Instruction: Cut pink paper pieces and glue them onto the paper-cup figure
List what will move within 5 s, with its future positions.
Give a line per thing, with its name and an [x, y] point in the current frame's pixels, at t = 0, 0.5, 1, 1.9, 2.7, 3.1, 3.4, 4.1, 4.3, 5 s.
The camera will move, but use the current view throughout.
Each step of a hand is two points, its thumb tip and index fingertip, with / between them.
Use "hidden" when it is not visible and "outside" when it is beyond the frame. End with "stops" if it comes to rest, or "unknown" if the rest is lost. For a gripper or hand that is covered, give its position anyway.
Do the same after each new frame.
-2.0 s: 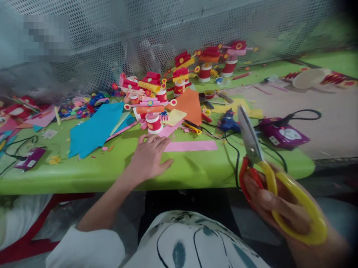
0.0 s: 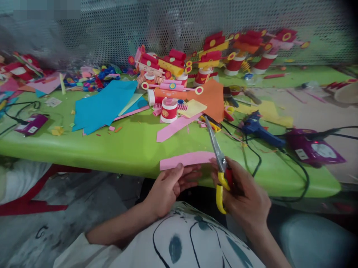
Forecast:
scissors with red and yellow handles: [221, 168] [255, 187] [246, 185] [229, 183] [227, 182] [227, 181] [227, 181] [229, 184] [229, 188] [229, 192]
rectangular pink paper strip: [187, 159] [179, 137] [190, 140] [197, 144] [197, 144] [198, 144] [197, 144] [203, 145] [205, 147] [215, 154]
left hand: [185, 164]/[195, 167] [181, 138]/[186, 140] [190, 139]/[196, 142] [201, 144]/[201, 147] [199, 144]/[200, 147] [199, 143]/[201, 147] [199, 143]/[201, 146] [200, 144]/[203, 149] [201, 147]/[204, 151] [202, 146]/[197, 140]
right hand: [216, 178]/[221, 158] [244, 195]/[244, 168] unknown

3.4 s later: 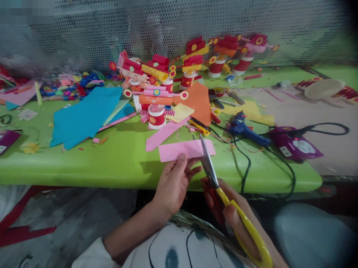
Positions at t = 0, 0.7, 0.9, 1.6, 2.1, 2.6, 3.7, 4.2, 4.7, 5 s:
scissors with red and yellow handles: [219, 190] [221, 193] [221, 196] [222, 202] [221, 202] [220, 202] [218, 201] stops
rectangular pink paper strip: [187, 150] [193, 150] [195, 152] [204, 160] [200, 159] [198, 157] [194, 153] stops
left hand: [188, 152]/[191, 154] [188, 152]/[193, 157] [190, 155]/[194, 159] [191, 155]/[185, 148] [190, 155]/[181, 145] [189, 154]/[180, 143] [187, 152]/[174, 137] stops
right hand: [228, 205]/[208, 198] [229, 211]/[207, 190] [228, 215]/[208, 190] [228, 223]/[206, 195] [224, 220]/[207, 194] [225, 220]/[206, 195] [226, 218]/[202, 198] [223, 216]/[202, 199] [219, 215]/[202, 199] [218, 212]/[201, 196]

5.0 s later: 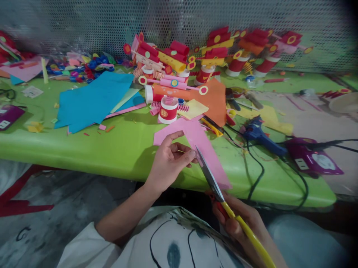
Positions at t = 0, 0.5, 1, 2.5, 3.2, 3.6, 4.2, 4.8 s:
left hand: [200, 150]/[185, 134] [199, 151]/[185, 139] [200, 152]/[188, 144] [199, 150]/[185, 136] [199, 149]/[184, 137] [200, 150]/[184, 139] [200, 150]/[185, 137] [201, 151]/[185, 141]
right hand: [229, 218]/[206, 197] [230, 219]/[206, 199] [228, 218]/[206, 197] [224, 215]/[204, 196] [225, 215]/[205, 196] [227, 213]/[212, 209] [229, 213]/[218, 215] [227, 215]/[218, 217]

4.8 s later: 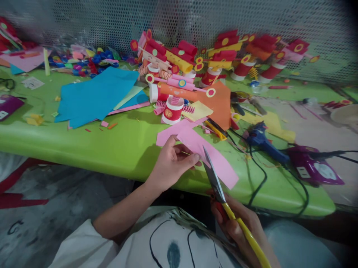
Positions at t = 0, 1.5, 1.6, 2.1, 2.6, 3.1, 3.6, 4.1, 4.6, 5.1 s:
scissors with red and yellow handles: [225, 204] [225, 205] [225, 205] [226, 206] [225, 206] [225, 207] [227, 205] [228, 210] [229, 212] [229, 213]
rectangular pink paper strip: [210, 155] [210, 155] [210, 155] [211, 155] [210, 154] [209, 154] [217, 153] [220, 158] [221, 159] [222, 160]
left hand: [207, 154]/[190, 143] [208, 154]/[190, 142] [208, 154]/[190, 142] [205, 154]/[186, 141] [205, 154]/[189, 139] [203, 154]/[189, 136] [211, 163]/[203, 165] [209, 163]/[202, 163] [208, 164]/[203, 165] [211, 164]/[203, 164]
right hand: [230, 221]/[219, 222] [228, 219]/[218, 223] [228, 218]/[218, 219] [225, 219]/[214, 213] [225, 219]/[208, 202] [223, 221]/[207, 202] [227, 221]/[214, 212] [227, 226]/[207, 200] [229, 228]/[208, 203] [231, 230]/[215, 221]

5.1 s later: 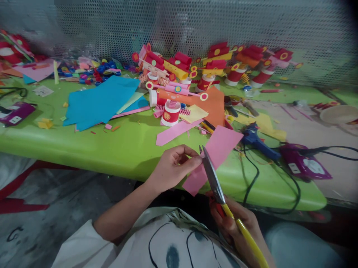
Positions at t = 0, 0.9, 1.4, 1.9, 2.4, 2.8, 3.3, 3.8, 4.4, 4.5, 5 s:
scissors with red and yellow handles: [224, 205] [229, 208] [230, 208] [230, 208] [230, 208] [232, 211] [233, 211] stops
rectangular pink paper strip: [214, 156] [215, 159] [214, 158] [214, 160] [214, 161] [212, 164] [211, 163] [211, 163] stops
left hand: [205, 159]/[198, 160] [204, 165]/[196, 162] [200, 163]/[196, 160] [202, 164]/[195, 160] [200, 159]/[196, 157] [199, 158]/[196, 158] [198, 156]/[195, 156] [198, 155]/[196, 155] [197, 157]/[196, 156] stops
right hand: [225, 218]/[212, 215] [235, 221]/[211, 205] [234, 223]/[210, 201] [230, 224]/[209, 203] [233, 222]/[209, 201] [234, 226]/[211, 205] [234, 226]/[213, 205] [236, 227]/[210, 206] [233, 228]/[211, 204] [233, 229]/[210, 206] [231, 231]/[210, 207]

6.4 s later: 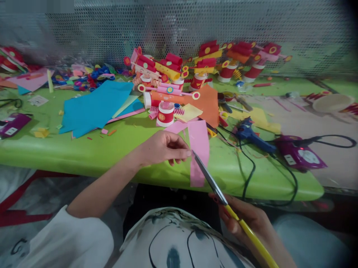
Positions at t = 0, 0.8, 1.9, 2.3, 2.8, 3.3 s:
scissors with red and yellow handles: [227, 206] [225, 202] [220, 196] [219, 195] [218, 194] [220, 196]
right hand: [223, 217]/[211, 205] [224, 210]/[206, 197] [217, 203]/[209, 203] [214, 201]/[206, 197] [212, 201]/[211, 204] [212, 204]/[206, 193]

